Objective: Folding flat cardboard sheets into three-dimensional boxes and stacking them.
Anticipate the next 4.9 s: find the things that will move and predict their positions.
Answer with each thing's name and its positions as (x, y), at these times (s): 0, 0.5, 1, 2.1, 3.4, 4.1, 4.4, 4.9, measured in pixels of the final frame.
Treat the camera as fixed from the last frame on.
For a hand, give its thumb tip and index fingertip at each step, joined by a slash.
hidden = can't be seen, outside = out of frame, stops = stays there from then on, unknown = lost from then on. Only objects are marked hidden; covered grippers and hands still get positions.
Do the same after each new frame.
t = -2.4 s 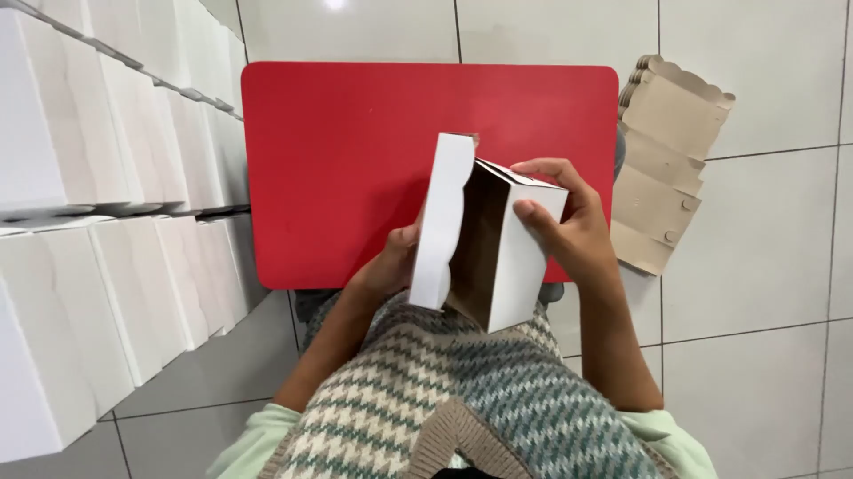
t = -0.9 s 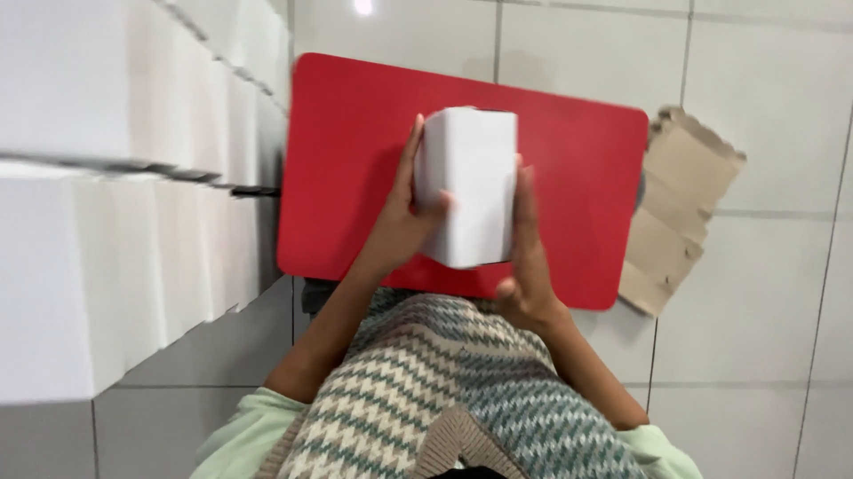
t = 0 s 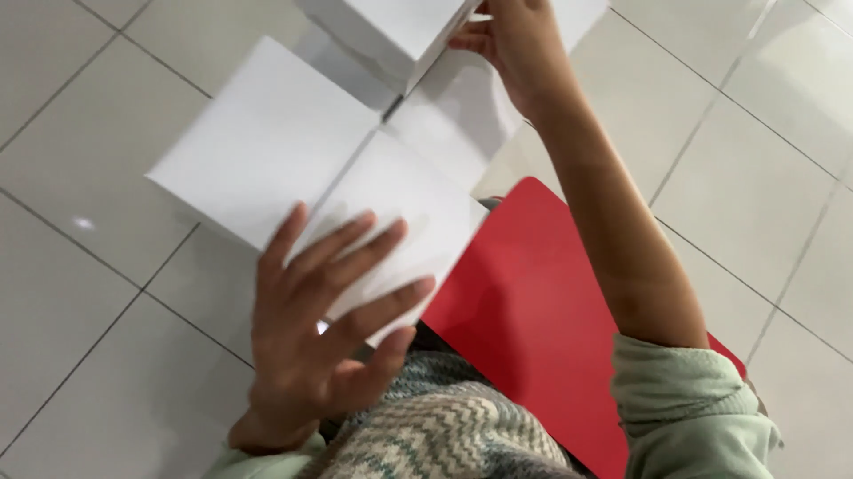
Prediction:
white folded cardboard box: (389, 29) (522, 30) (624, 25) hidden hidden hidden hidden hidden
scalloped cardboard box, white outside and brown inside: (747, 317) (747, 317) (747, 317) (708, 321) (564, 212) (542, 241) stops
left hand: (396, 312)/(423, 282) (503, 185)/(505, 130) (549, 377)/(574, 395) (644, 339)/(661, 346) (525, 275)/(540, 241) (441, 310)/(499, 277) (461, 285)/(474, 269) (538, 278)/(555, 237)
right hand: outside (589, 13)/(603, 30) (659, 238)/(750, 218) (682, 375)/(679, 362) (539, 281)/(556, 248) (545, 352)/(559, 300) (599, 339)/(595, 312) (555, 276)/(569, 246)

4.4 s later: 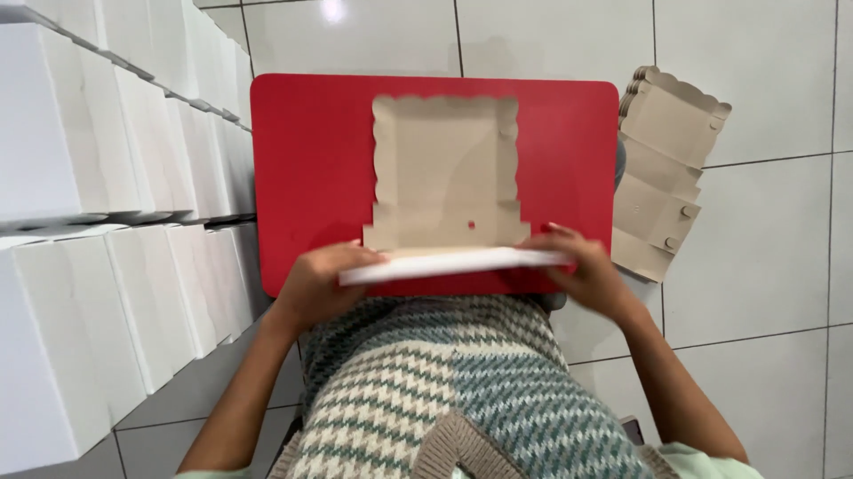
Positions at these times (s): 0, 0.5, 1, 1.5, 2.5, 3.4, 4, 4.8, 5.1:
scalloped cardboard box, white outside and brown inside: (446, 200) (446, 193) (448, 187) (443, 191) (459, 182) (434, 161) (417, 165) (425, 163) (454, 168)
left hand: (378, 284)/(382, 262) (459, 231)/(454, 184) (423, 209)/(416, 164) (431, 185)/(428, 141) (462, 128)/(475, 120) (491, 203)/(482, 202) (478, 220)/(483, 204) (495, 225)/(503, 213) (452, 219)/(456, 232)
right hand: (537, 267)/(521, 245) (474, 222)/(471, 186) (441, 180)/(448, 125) (448, 184)/(443, 146) (525, 153)/(540, 125) (514, 204)/(521, 208) (503, 211)/(507, 215) (488, 216)/(504, 218) (566, 176)/(591, 149)

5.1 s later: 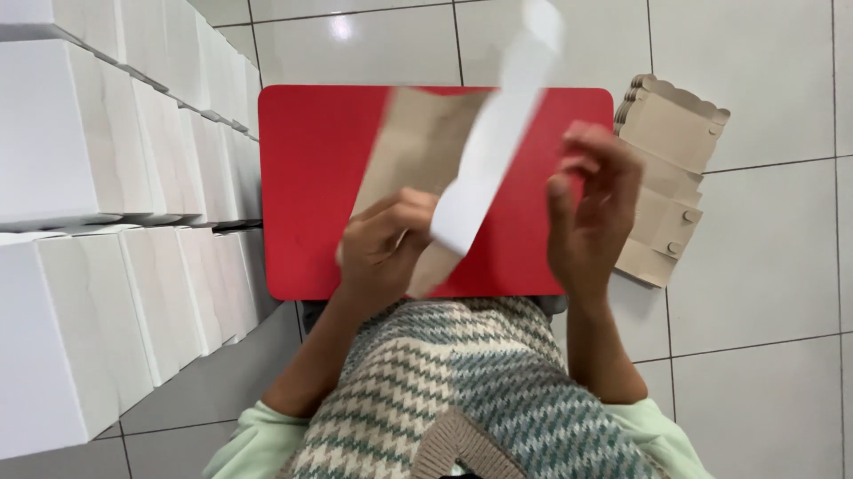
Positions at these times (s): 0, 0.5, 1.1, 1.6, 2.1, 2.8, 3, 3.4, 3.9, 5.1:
scalloped cardboard box, white outside and brown inside: (446, 166) (457, 197) (431, 196) (428, 196) (432, 196) (419, 154) (424, 157) (421, 152) (376, 167) (396, 168)
left hand: (446, 217)/(451, 230) (363, 234)/(381, 184) (476, 274)/(467, 237) (481, 272)/(476, 218) (485, 286)/(502, 269) (462, 249)/(448, 201) (456, 239)/(460, 200) (433, 209)/(441, 176) (424, 224)/(421, 236) (459, 254)/(459, 207)
right hand: (554, 174)/(578, 148) (533, 193)/(539, 191) (496, 237)/(504, 248) (490, 222)/(487, 234) (487, 267)/(478, 260) (538, 161)/(560, 127) (552, 133)/(586, 102) (524, 150)/(535, 103) (443, 246)/(441, 215) (454, 228)/(463, 221)

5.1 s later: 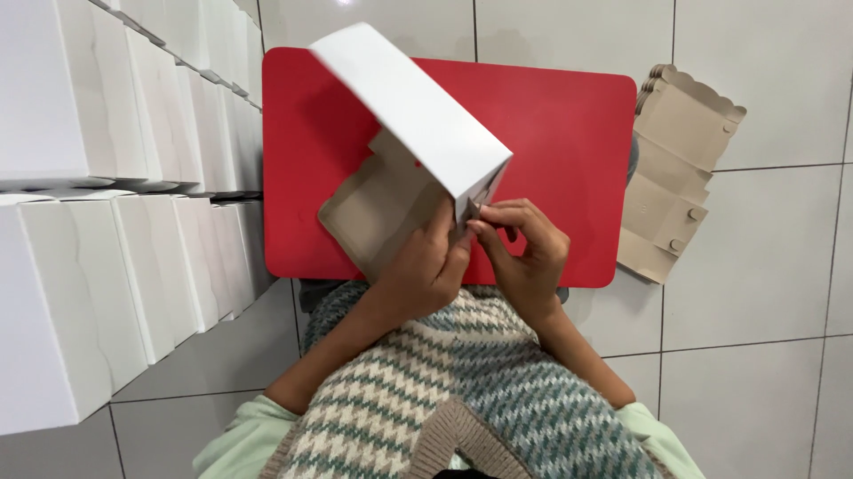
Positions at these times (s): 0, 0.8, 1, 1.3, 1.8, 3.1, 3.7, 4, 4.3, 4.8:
scalloped cardboard box, white outside and brown inside: (413, 149) (449, 132) (408, 149) (426, 173) (428, 178) (409, 155) (451, 134) (485, 178) (488, 185) (491, 191)
left hand: (475, 244)/(477, 195) (482, 250)/(480, 217) (472, 232)/(469, 225) (484, 213)/(481, 200) (464, 222)/(467, 198) (478, 242)/(475, 224) (491, 246)/(497, 246) (472, 245)/(489, 232) (541, 284)/(539, 246) (509, 227)/(524, 220)
right hand: (469, 216)/(480, 210) (470, 211)/(519, 164) (464, 226)/(492, 188) (486, 212)/(496, 203) (481, 198)/(483, 199) (514, 210)/(524, 154) (620, 208)/(543, 136) (565, 212)/(570, 137) (574, 200)/(561, 150) (595, 193)/(571, 150)

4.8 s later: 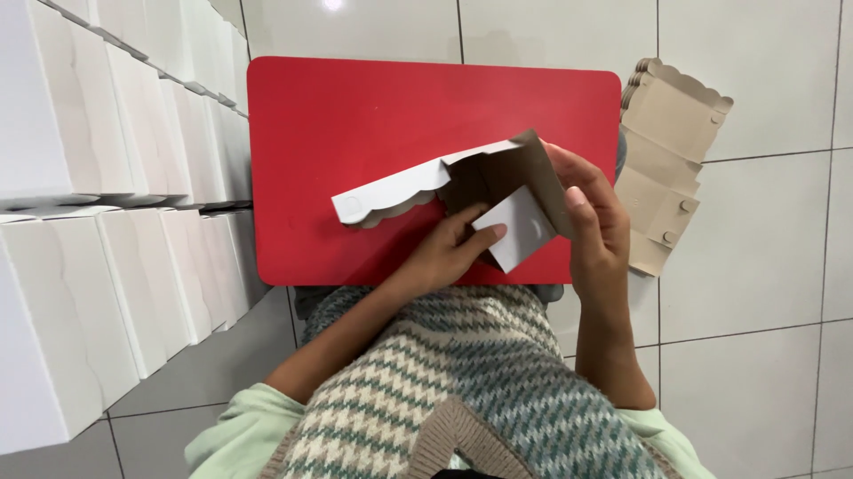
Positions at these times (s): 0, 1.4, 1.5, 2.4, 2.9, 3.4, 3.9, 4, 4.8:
scalloped cardboard box, white outside and brown inside: (477, 190) (456, 206) (455, 206) (458, 196) (465, 193) (457, 195) (464, 181) stops
left hand: (497, 225)/(512, 217) (468, 178)/(475, 172) (469, 180)/(477, 174) (477, 226)/(481, 210) (496, 234)/(503, 211) (485, 228)/(487, 214) (489, 212)/(484, 201) (488, 215)/(482, 197) (484, 214)/(475, 193)
right hand: (576, 187)/(552, 146) (489, 193)/(498, 195) (489, 193)/(495, 195) (475, 198)/(472, 180) (474, 204)/(492, 155) (482, 230)/(508, 198) (510, 215)/(516, 218) (510, 215)/(516, 217) (500, 214)/(505, 214)

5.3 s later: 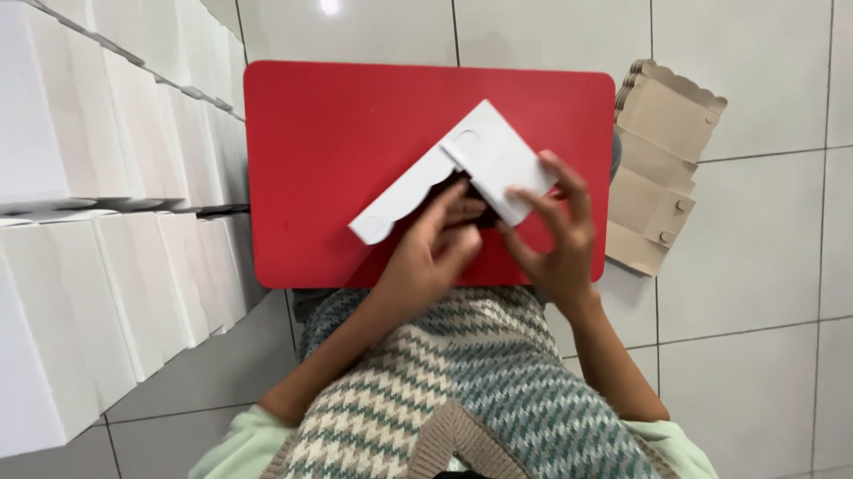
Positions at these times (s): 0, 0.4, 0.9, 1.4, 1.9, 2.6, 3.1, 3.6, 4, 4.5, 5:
scalloped cardboard box, white outside and brown inside: (467, 166) (477, 183) (478, 230) (451, 190) (417, 189) (26, 97) (188, 23) outside stops
flat brown cardboard sheet: (662, 165) (662, 165) (662, 165) (662, 165) (662, 165) (662, 165) (662, 165) (662, 165) (662, 165) (675, 149) (653, 164)
left hand: (475, 238)/(471, 188) (286, 182)/(288, 110) (470, 221)/(479, 179) (435, 190)/(460, 182) (444, 190)/(406, 128) (359, 268)/(347, 239) (423, 104)/(374, 25) (550, 100)/outside (551, 219)/(581, 190) (580, 215)/(598, 200) (564, 209)/(587, 203)
right hand: (505, 214)/(517, 185) (597, 157)/(571, 151) (514, 169)/(521, 162) (467, 254)/(457, 225) (473, 250)/(479, 160) outside outside (586, 95)/(593, 63) (652, 189)/(674, 171) (623, 236)/(631, 205) (613, 243)/(622, 212)

